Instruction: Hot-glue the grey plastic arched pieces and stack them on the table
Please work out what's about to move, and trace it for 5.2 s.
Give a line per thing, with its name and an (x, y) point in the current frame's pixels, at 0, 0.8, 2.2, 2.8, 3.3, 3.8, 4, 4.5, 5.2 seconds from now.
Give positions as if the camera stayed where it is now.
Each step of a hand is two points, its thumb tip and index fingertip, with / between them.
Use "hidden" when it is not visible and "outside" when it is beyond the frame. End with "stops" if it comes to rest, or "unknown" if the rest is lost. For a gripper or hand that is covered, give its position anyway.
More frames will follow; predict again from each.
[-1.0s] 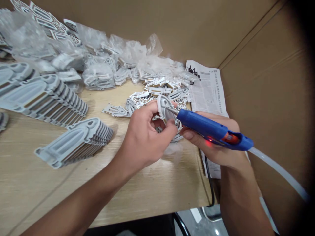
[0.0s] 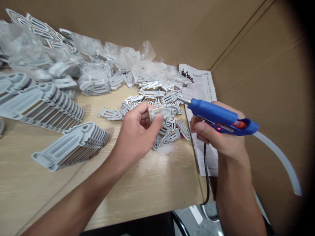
blue hot glue gun: (219, 118) (200, 125) (199, 128) (210, 112) (215, 109) (218, 113) (216, 112) (212, 114) (209, 115)
grey arched plastic piece: (161, 114) (160, 113) (159, 114) (170, 116) (171, 119) (95, 135) (40, 147) (67, 142) (72, 140)
left hand: (167, 116)/(157, 121) (170, 116)/(157, 123) (164, 118)/(157, 126) (175, 118)/(164, 122) (173, 128)/(170, 113) unknown
right hand: (191, 124)/(194, 124) (172, 134)/(190, 130) (170, 134)/(184, 134) (184, 112)/(187, 118) (187, 112)/(197, 116) (194, 112)/(189, 119) (190, 111)/(188, 118) (187, 112)/(188, 117) (185, 114)/(185, 118)

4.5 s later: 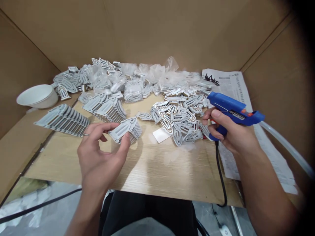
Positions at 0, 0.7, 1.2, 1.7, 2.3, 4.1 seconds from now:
blue hot glue gun: (231, 111) (228, 113) (227, 112) (222, 116) (218, 118) (212, 119)
grey arched plastic piece: (123, 129) (123, 129) (125, 129) (123, 120) (121, 112) (124, 104)
stack of grey arched pieces: (131, 132) (131, 132) (128, 133) (127, 125) (124, 118) (126, 112)
left hand: (127, 133)/(120, 126) (130, 146)/(116, 137) (129, 145)/(123, 148) (130, 139)/(124, 141) (130, 132)/(125, 137) (112, 124)/(107, 117)
right hand: (206, 110)/(208, 115) (204, 112)/(206, 117) (202, 114)/(204, 116) (199, 117)/(200, 119) (197, 119)/(197, 123) (193, 122)/(195, 126)

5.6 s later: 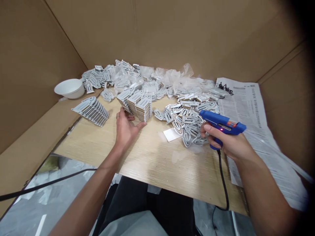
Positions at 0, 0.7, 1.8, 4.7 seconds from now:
blue hot glue gun: (220, 124) (218, 126) hidden (256, 114)
leaning stack of grey arched pieces: (92, 111) (92, 111) (106, 115) (103, 112)
left hand: (146, 124)/(130, 108) (106, 129)/(90, 125) (104, 122)/(102, 116) (108, 114)/(103, 111)

